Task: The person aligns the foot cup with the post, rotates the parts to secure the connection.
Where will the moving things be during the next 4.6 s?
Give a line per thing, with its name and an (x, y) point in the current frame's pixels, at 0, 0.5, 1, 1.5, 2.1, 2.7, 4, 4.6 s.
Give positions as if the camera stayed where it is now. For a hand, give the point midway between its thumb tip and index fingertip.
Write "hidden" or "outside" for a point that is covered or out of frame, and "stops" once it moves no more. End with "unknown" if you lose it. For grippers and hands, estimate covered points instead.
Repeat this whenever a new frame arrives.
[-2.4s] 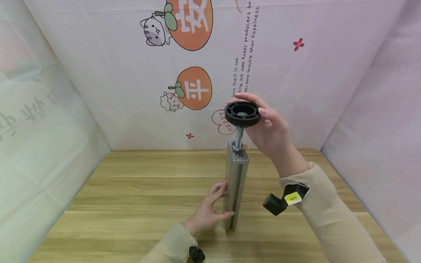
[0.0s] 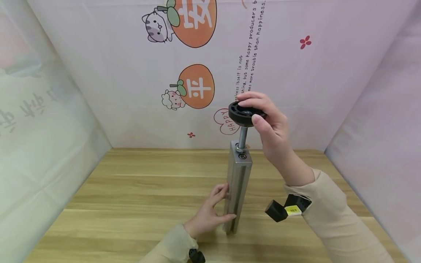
right hand: (251, 112) (243, 114) (238, 114) (248, 108) (257, 95) (257, 100) (257, 105) (250, 114)

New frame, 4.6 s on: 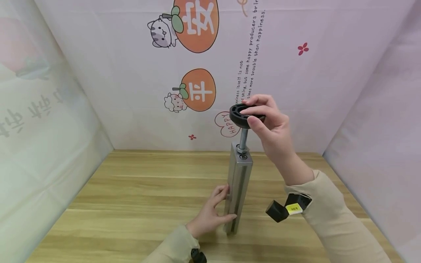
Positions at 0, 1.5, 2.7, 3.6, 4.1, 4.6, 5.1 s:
right hand: (250, 116) (253, 117) (260, 106) (258, 107) (257, 108) (250, 113) (246, 115)

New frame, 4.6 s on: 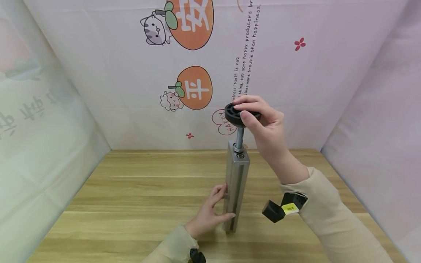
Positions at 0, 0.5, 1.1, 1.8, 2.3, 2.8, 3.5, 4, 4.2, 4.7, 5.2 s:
right hand: (244, 111) (241, 113) (239, 114) (246, 111) (253, 99) (255, 102) (248, 112) (237, 117) (236, 118) (234, 115) (251, 109)

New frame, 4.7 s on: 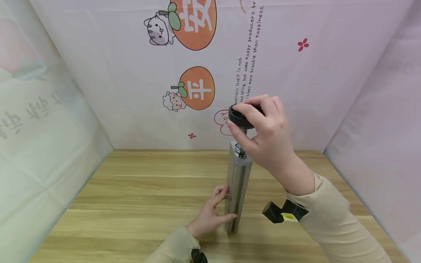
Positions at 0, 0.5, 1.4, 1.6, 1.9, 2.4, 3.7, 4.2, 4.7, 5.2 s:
right hand: (236, 115) (253, 109) (253, 99) (255, 101) (257, 101) (257, 102) (241, 115) (247, 115) (257, 116) (255, 101)

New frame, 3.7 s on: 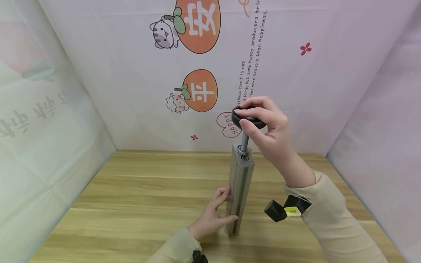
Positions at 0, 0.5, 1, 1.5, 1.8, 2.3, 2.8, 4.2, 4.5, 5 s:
right hand: (244, 117) (250, 117) (260, 119) (258, 104) (256, 107) (261, 107) (261, 109) (256, 114) (263, 108) (259, 104)

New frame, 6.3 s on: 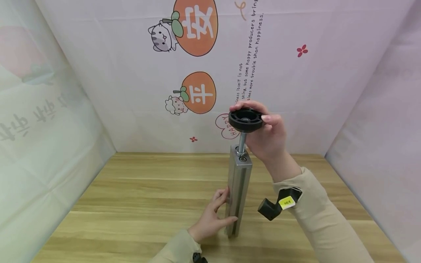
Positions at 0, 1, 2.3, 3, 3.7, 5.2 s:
right hand: (255, 112) (245, 121) (254, 105) (260, 110) (256, 113) (244, 120)

